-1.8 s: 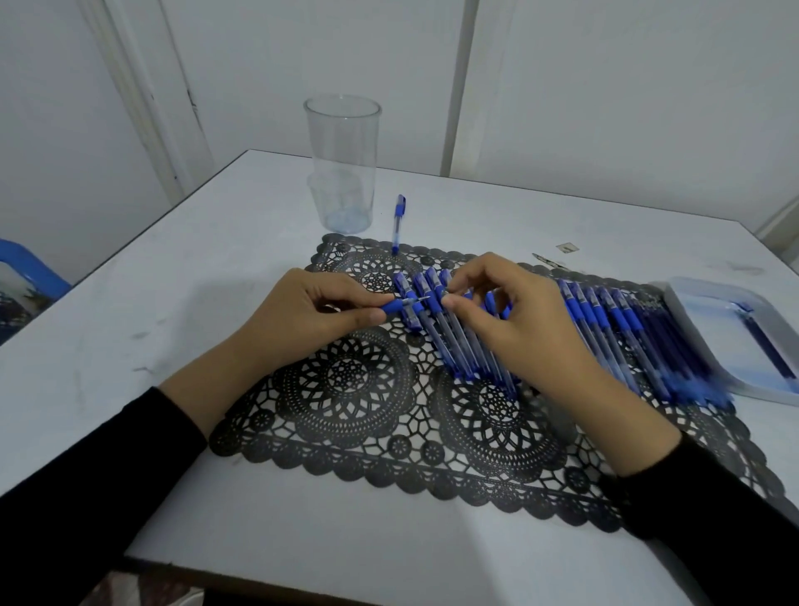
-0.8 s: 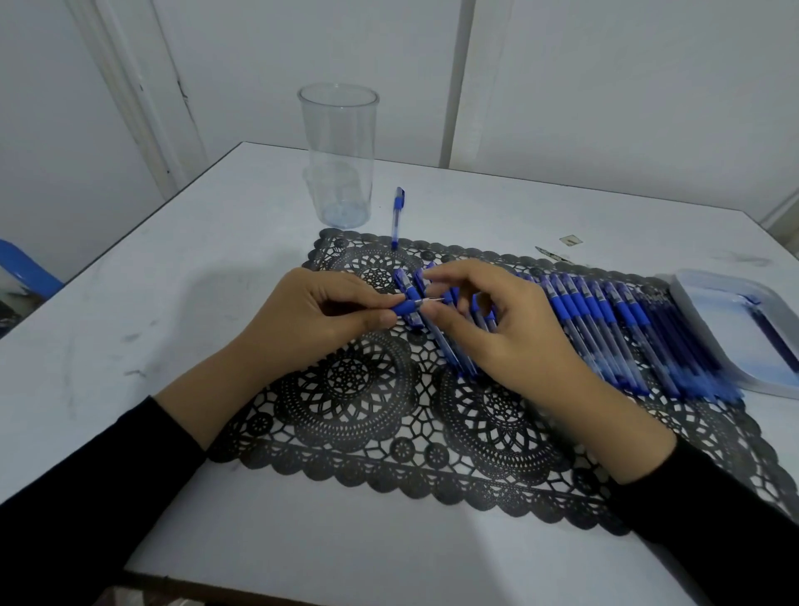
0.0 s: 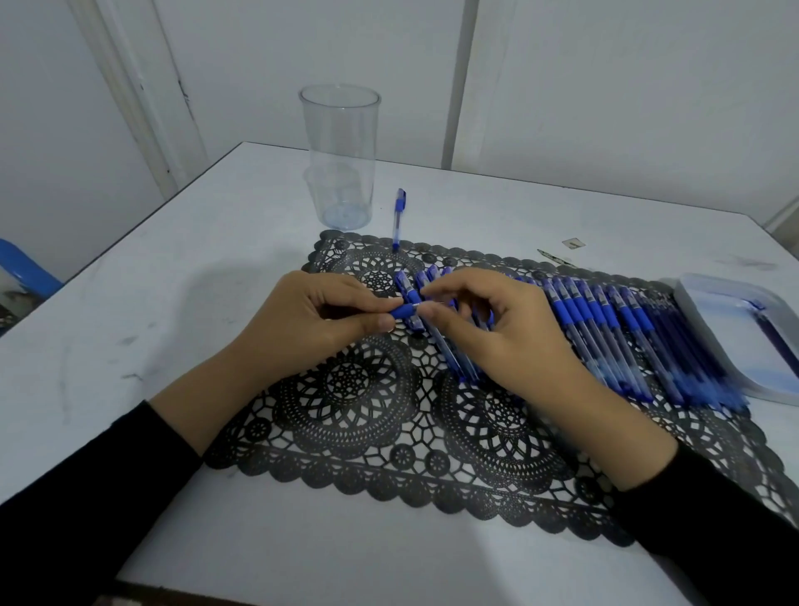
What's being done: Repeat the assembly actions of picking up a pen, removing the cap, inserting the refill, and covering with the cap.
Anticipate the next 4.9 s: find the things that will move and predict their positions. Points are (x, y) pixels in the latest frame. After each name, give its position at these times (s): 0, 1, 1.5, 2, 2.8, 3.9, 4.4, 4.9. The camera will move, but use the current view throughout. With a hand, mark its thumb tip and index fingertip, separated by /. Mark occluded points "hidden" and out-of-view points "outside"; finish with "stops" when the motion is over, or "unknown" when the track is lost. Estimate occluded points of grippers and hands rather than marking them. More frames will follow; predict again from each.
blue gel pen: (401, 311) (370, 289) (372, 289) (383, 297) (383, 294) (384, 295) (389, 297) (404, 276)
clear pen cap with blue clip: (415, 325) (411, 319) (421, 274) (415, 275) (421, 278) (408, 288) (411, 292) (434, 254)
silver pen tip cone: (422, 306) (393, 279) (394, 280) (408, 289) (405, 287) (408, 290) (414, 293) (428, 258)
left hand: (392, 321)/(403, 295) (361, 298)/(367, 277) (361, 299)/(368, 278) (375, 308)/(377, 287) (375, 305)/(379, 283) (381, 309)/(380, 284) (385, 307)/(385, 285) (388, 277)/(401, 261)
right hand: (426, 303)/(421, 293) (408, 325)/(397, 295) (446, 273)/(432, 265) (446, 263)/(428, 261) (444, 262)/(432, 264) (429, 286)/(419, 272) (431, 292)/(426, 270) (441, 258)/(438, 235)

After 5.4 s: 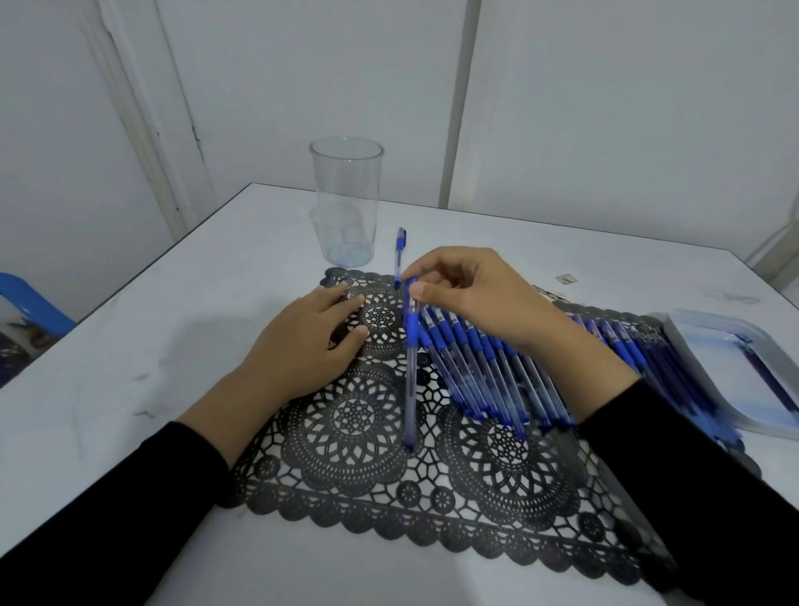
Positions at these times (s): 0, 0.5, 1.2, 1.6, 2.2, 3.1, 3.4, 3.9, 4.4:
clear pen cap with blue clip: (411, 295) (396, 310) (397, 319) stops
blue gel pen: (398, 257) (398, 257) (398, 257) (402, 255) (418, 255) (444, 270) (441, 327) (434, 334) (433, 332)
clear pen cap with blue clip: (401, 237) (401, 237) (401, 237) (401, 232) (407, 235) (471, 245) (475, 317) (466, 328) (469, 325)
silver pen tip cone: hidden hidden hidden hidden hidden (465, 251) (463, 322) (456, 332) (454, 329)
left hand: (364, 326)/(362, 291) (364, 326)/(361, 290) (373, 293)/(378, 269) (376, 296)/(377, 265) (375, 298)/(376, 269) (437, 280)/(454, 249) (450, 329)/(456, 303) (432, 333)/(456, 310) (423, 330)/(457, 300)
right hand: (412, 287)/(402, 282) (391, 306)/(383, 304) (406, 256)/(403, 250) (393, 258)/(399, 250) (428, 259)/(415, 258) (507, 290)/(503, 272) (477, 323)/(471, 305) (471, 332)/(467, 318) (475, 328)/(473, 313)

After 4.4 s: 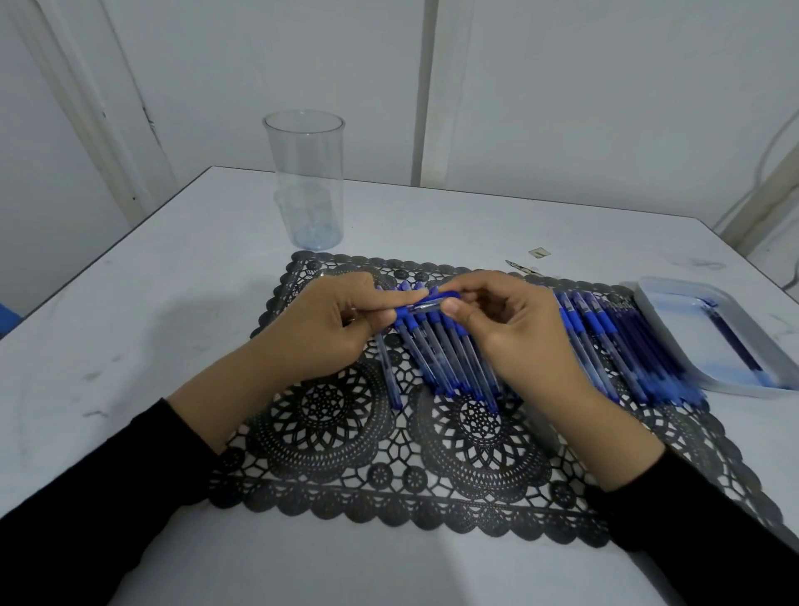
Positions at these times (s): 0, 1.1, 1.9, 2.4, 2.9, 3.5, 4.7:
blue gel pen: (399, 311) (329, 296) (348, 305) (354, 305) (353, 308) (353, 311) (329, 291)
clear pen cap with blue clip: (436, 301) (372, 340) (380, 342) stops
silver pen tip cone: (422, 307) (352, 285) (370, 297) (380, 295) (379, 302) (376, 307) (364, 312)
left hand: (391, 310)/(423, 277) (329, 301)/(334, 281) (345, 310)/(350, 286) (345, 310)/(353, 290) (347, 315)/(353, 293) (346, 317)/(352, 295) (327, 294)/(331, 279)
right hand: (444, 305)/(440, 289) (376, 355)/(375, 348) (364, 285)/(375, 301) (372, 299)/(371, 292) (375, 306)/(371, 303) (380, 310)/(373, 306) (371, 305)/(360, 307)

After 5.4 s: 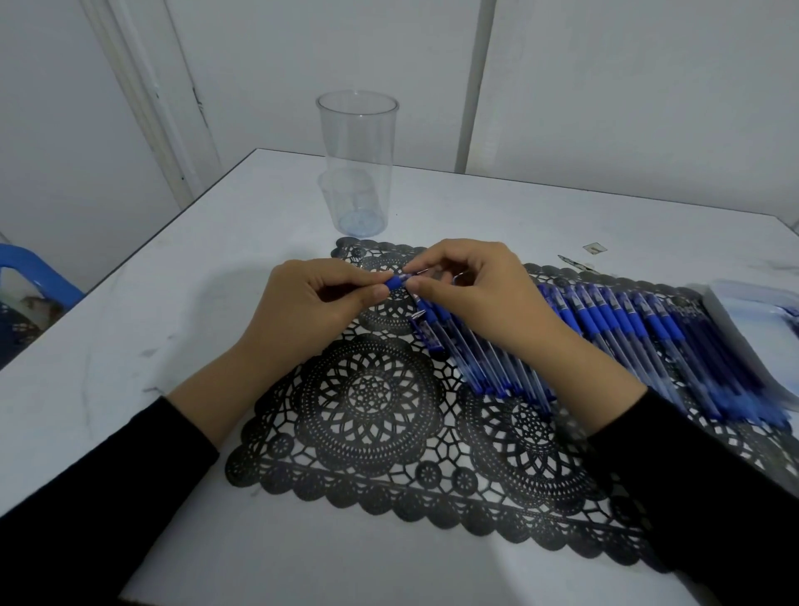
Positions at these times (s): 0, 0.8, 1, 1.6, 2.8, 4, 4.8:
blue gel pen: (392, 284) (390, 277) (421, 281) (657, 294) (700, 308) (644, 262) (538, 285)
blue ink refill: (416, 274) (496, 250) (560, 274) (742, 336) hidden hidden hidden
blue ink refill: hidden hidden hidden hidden outside (746, 284) (644, 246)
left hand: (385, 289)/(391, 267) (381, 285)/(387, 266) (417, 287)/(419, 267) (652, 298)/(652, 285) (697, 308)/(697, 302) (631, 274)/(639, 254) (527, 295)/(534, 271)
right hand: (409, 281)/(404, 272) (544, 229)/(546, 214) (581, 240)/(578, 231) (731, 293)/(732, 299) outside (741, 254)/(751, 236) (674, 232)/(679, 218)

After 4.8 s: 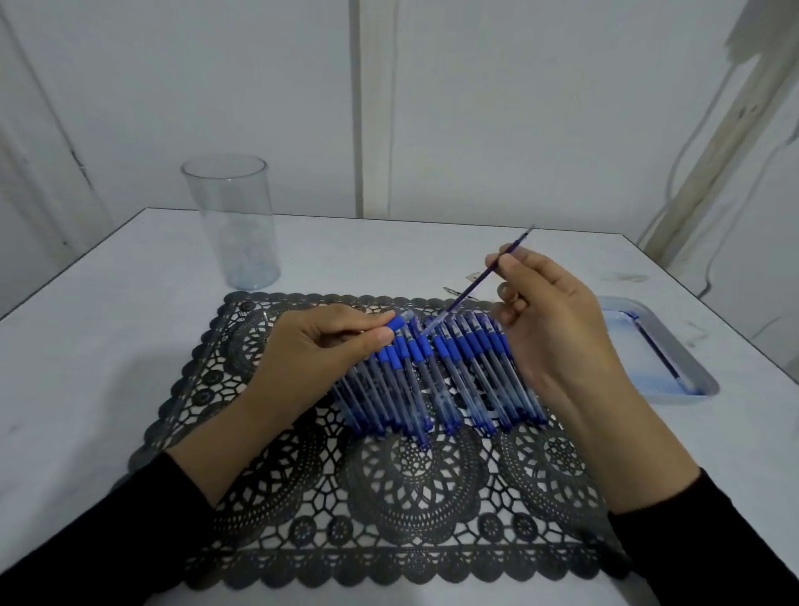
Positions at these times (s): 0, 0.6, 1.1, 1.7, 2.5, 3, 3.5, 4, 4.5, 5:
blue gel pen: (395, 324) (396, 324) (393, 323) (390, 320) (341, 325) (266, 332) (250, 337) (255, 338) stops
silver pen tip cone: hidden hidden hidden hidden hidden hidden (297, 360) (297, 320) (299, 316) (281, 325)
blue ink refill: (478, 280) (475, 274) (471, 279) (429, 298) (359, 314) (284, 324) (270, 329) (277, 327) (277, 327) hidden
left hand: (385, 335)/(391, 311) (386, 337)/(392, 314) (382, 337)/(389, 309) (380, 330)/(387, 305) (332, 335)/(337, 311) (259, 343)/(264, 320) (245, 347)/(248, 324) (248, 348)/(253, 324) stops
right hand: (498, 266)/(498, 254) (506, 262)/(507, 252) (503, 266)/(505, 258) (465, 281)/(462, 269) (367, 318)/(368, 313) (317, 340)/(301, 336) (297, 358)/(293, 359) (303, 324)/(299, 317) (307, 318)/(296, 315) (280, 319)/(284, 325)

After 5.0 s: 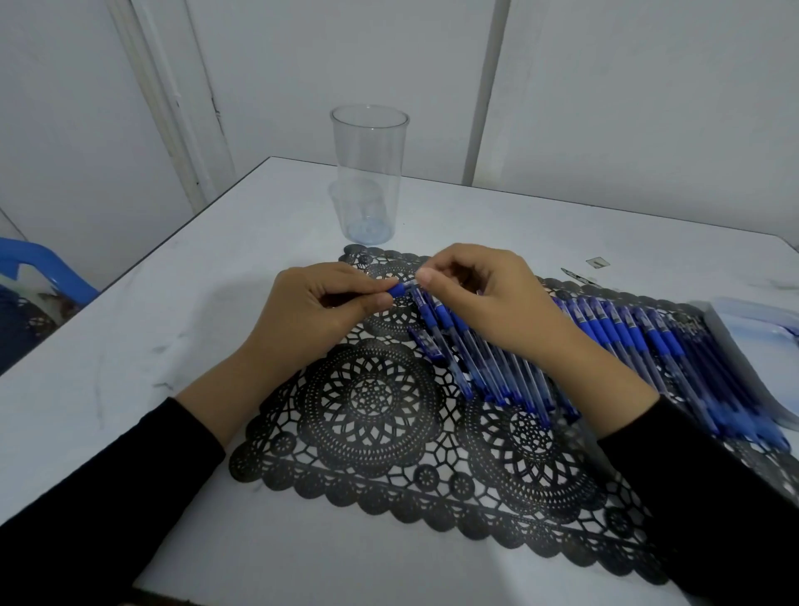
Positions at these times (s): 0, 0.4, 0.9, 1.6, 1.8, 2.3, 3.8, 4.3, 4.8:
blue gel pen: (396, 290) (397, 289) (395, 289) (397, 293) (392, 292) (375, 292) (397, 309) stops
clear pen cap with blue clip: (427, 345) (427, 345) (427, 345) (427, 345) (427, 345) (431, 345) (422, 301) stops
silver pen tip cone: (418, 280) (421, 279) (416, 282) (416, 288) (411, 286) (393, 287) (420, 304) stops
left hand: (389, 297)/(393, 273) (388, 296)/(392, 271) (387, 297)/(393, 272) (388, 302)/(393, 276) (385, 298)/(388, 276) (367, 299)/(373, 276) (393, 320)/(388, 304) stops
right hand: (419, 274)/(419, 280) (419, 283)/(415, 272) (417, 280)/(416, 279) (417, 287)/(413, 286) (417, 287)/(413, 279) (416, 360)/(409, 322) (434, 303)/(431, 286) stops

